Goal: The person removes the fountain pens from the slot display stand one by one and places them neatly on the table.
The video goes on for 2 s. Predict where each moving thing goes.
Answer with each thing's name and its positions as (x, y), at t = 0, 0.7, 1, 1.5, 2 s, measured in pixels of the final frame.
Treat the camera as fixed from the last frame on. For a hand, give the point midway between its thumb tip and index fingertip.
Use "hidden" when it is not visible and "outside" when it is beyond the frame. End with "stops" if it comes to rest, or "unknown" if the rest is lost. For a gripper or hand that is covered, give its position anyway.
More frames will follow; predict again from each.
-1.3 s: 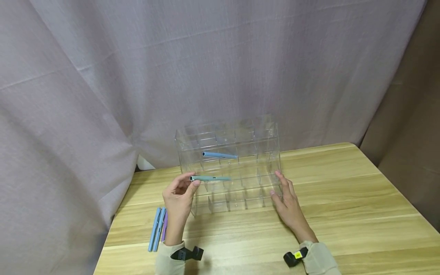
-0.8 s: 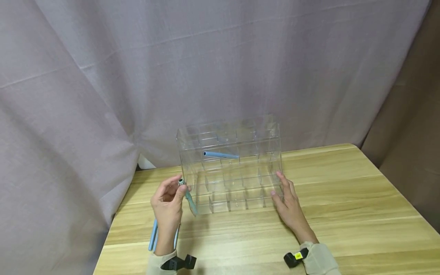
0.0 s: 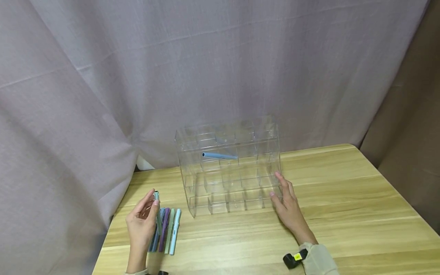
teal green fountain pen: (158, 212) (146, 224) (148, 226) stops
left hand: (164, 195) (156, 205) (158, 208) stops

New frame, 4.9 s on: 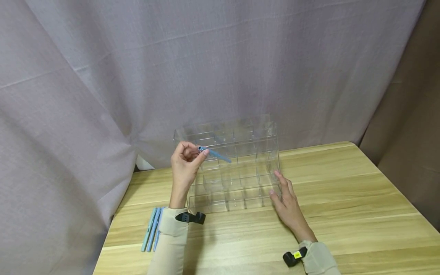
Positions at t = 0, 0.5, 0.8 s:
blue fountain pen: (215, 154) (208, 152) (200, 152)
left hand: (210, 150) (205, 146) (199, 146)

